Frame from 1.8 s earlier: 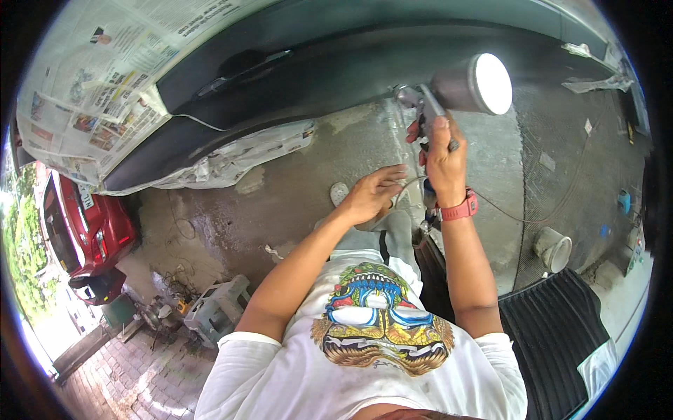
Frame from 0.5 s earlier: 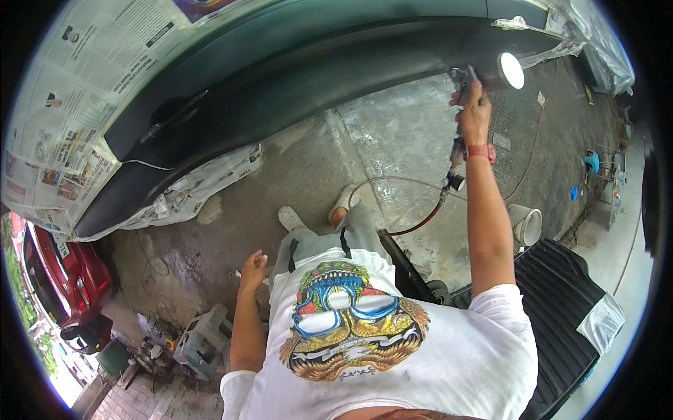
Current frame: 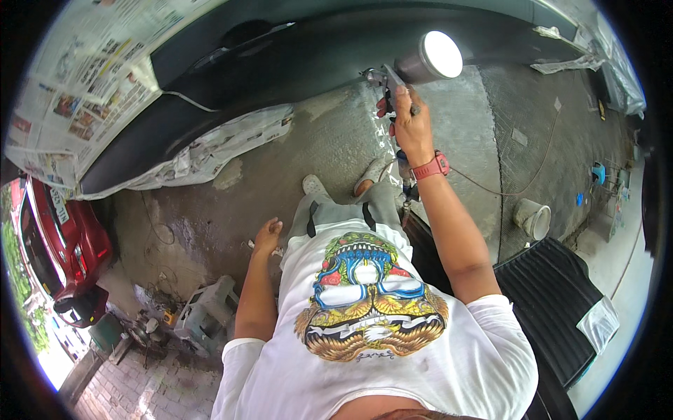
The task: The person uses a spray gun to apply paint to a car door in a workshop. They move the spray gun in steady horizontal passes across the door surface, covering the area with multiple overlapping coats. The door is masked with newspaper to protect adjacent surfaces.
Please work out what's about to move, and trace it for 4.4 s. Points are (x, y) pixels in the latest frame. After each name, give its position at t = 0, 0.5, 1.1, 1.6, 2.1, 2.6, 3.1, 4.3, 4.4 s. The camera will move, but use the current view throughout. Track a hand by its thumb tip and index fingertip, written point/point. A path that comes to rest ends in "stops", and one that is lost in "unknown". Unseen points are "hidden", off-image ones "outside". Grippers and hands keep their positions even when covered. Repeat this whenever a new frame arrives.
paint spray gun with white-lidded cup: (405, 71) (327, 98) (485, 81) (531, 76) (527, 78) (430, 90) (345, 105) (530, 81) (530, 81)
red air hose: (489, 190) (453, 189) (444, 205) (467, 189) (452, 184) (487, 169) (449, 164) (455, 180) (453, 181)
left hand: (281, 224)/(275, 219) (265, 238)/(260, 236) (286, 220)/(280, 215) (307, 213)/(299, 207) (305, 224)/(298, 218) (288, 220)/(282, 214) (263, 237)/(258, 233) (313, 214)/(306, 207) (313, 215)/(306, 207)
right hand: (398, 86)/(387, 90) (323, 119)/(325, 118) (482, 89)/(466, 90) (528, 78)/(513, 80) (523, 76)/(511, 81) (421, 103)/(414, 104) (336, 127)/(336, 124) (526, 80)/(514, 83) (526, 80)/(515, 83)

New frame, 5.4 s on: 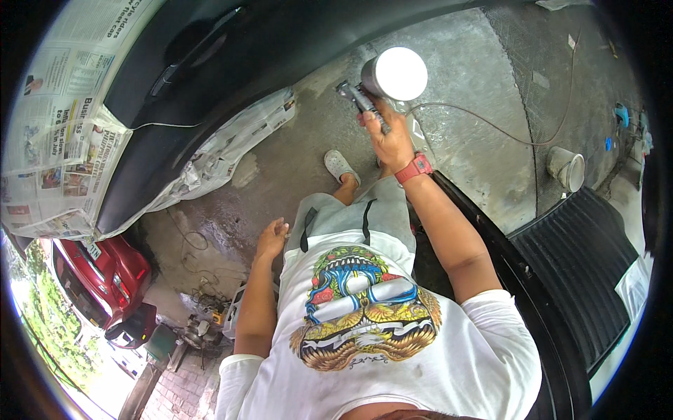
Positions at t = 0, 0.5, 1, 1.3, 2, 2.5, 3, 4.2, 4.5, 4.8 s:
paint spray gun with white-lidded cup: (373, 89) (372, 79) (482, 35) (517, 28) (484, 44) (376, 93) (351, 96) (516, 29) (491, 36) (419, 72)
red air hose: (484, 120) (483, 113) (446, 79) (461, 73) (452, 78) (466, 92) (462, 91) (457, 72) (450, 73) (484, 79)
left hand: (287, 225)/(281, 220) (287, 220)/(281, 215) (311, 210)/(303, 204) (330, 194)/(322, 187) (328, 204)/(320, 196) (294, 216)/(288, 208) (300, 213)/(294, 205) (420, 224)/(423, 213) (414, 227)/(418, 215) (400, 234)/(405, 223)
right hand: (364, 112)/(367, 109) (365, 99)/(367, 94) (478, 44)/(469, 46) (515, 33)/(503, 36) (475, 52)/(470, 53) (365, 113)/(370, 112) (345, 119)/(349, 112) (510, 28)/(503, 33) (482, 41)/(476, 44) (410, 85)/(413, 82)

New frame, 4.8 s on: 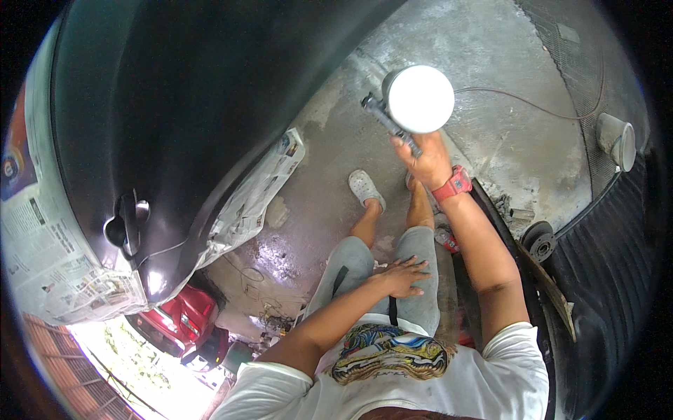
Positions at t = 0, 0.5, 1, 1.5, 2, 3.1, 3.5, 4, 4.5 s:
paint spray gun with white-lidded cup: (402, 110) (326, 186) (384, 114) (460, 42) outside (363, 145) (350, 141) (428, 58) (477, 20)
red air hose: (505, 93) (443, 102) (479, 95) (513, 81) (456, 73) (453, 85) (452, 83) (488, 75) (453, 76)
left hand: (420, 294)/(430, 275) (411, 297)/(420, 279) (425, 288)/(433, 270) (446, 273)/(449, 257) (452, 266)/(452, 252) (441, 263)/(443, 250) (445, 252)/(447, 239) (447, 240)/(444, 232) (455, 232)/(450, 226)
right hand: (391, 139)/(399, 127) (321, 212)/(324, 198) (378, 140)/(380, 126) (456, 63)/(453, 58) outside/(491, 7) (357, 170)/(360, 159) (347, 168)/(351, 158) (419, 75)/(418, 67) (484, 16)/(472, 22)

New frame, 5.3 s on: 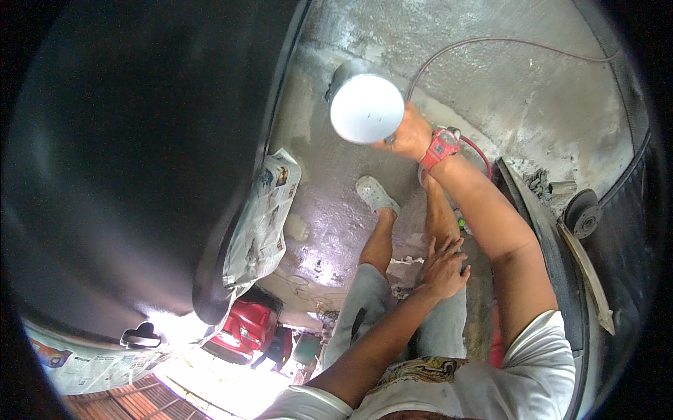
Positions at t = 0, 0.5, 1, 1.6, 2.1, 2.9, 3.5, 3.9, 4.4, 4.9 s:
paint spray gun with white-lidded cup: (364, 107) (305, 191) (349, 102) outside outside (302, 174) (344, 73) outside outside outside
red air hose: (473, 41) (427, 63) (449, 44) (431, 60) (413, 67) (400, 92) (434, 41) (472, 27) (429, 58) (512, 18)
left hand: (466, 269)/(463, 257) (449, 269)/(449, 257) (468, 267)/(468, 250) (479, 255)/(472, 245) (479, 254)/(473, 244) (440, 262)/(452, 252) (455, 263)/(463, 241) (474, 260)/(470, 248) (481, 254)/(477, 243) (476, 257)/(470, 247)
right hand: (366, 139)/(370, 118) (321, 209)/(323, 189) (345, 132)/(347, 117) outside (390, 3)/outside (318, 188)/(319, 169) (347, 95)/(354, 84) (383, 2)/outside outside outside

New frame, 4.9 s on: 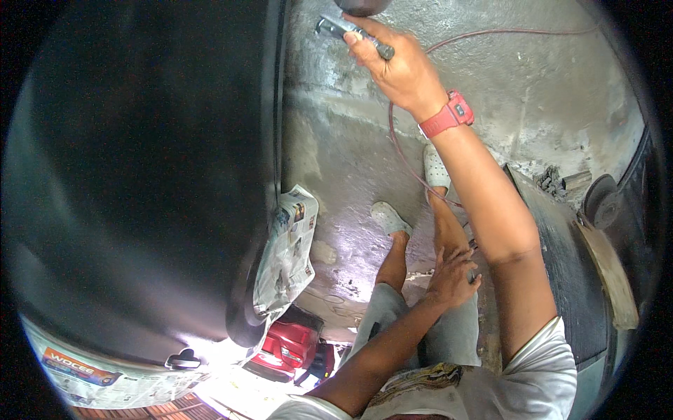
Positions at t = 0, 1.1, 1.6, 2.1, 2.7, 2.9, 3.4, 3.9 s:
left hand: (477, 277)/(472, 266) (298, 314)/(291, 293) (313, 98)/(301, 103) unknown

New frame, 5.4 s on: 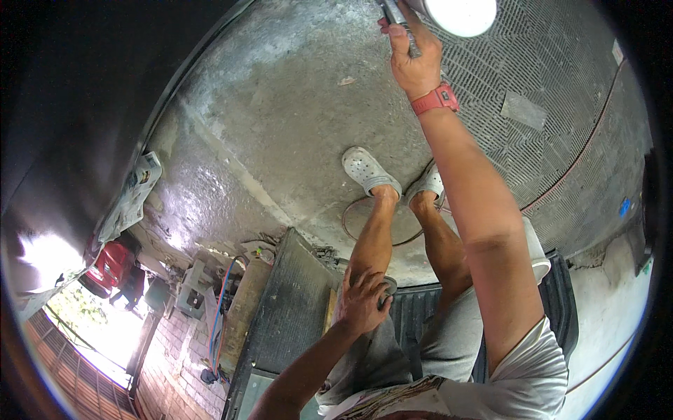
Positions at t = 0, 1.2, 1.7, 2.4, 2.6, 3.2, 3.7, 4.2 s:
paint spray gun with white-lidded cup: (419, 15) (404, 15) (412, 19) (501, 150) (506, 161) (499, 154) (499, 154) hidden
red air hose: (576, 160) (580, 178) (581, 180) (568, 179) (555, 192) (556, 202) stops
left hand: (390, 299)/(386, 285) (390, 297)/(386, 287) (388, 296)/(384, 288) (375, 294)/(373, 287) (370, 294)/(370, 286) (392, 290)/(388, 274) (355, 323)/(347, 303) (316, 274)/(317, 263)
right hand: (381, 27)/(390, 9) (381, 26)/(381, 1) (385, 48)/(387, 26) (482, 158)/(486, 156) (493, 167)/(497, 170) (487, 183)/(503, 187) (481, 296)/(486, 287) (567, 234)/(566, 223)

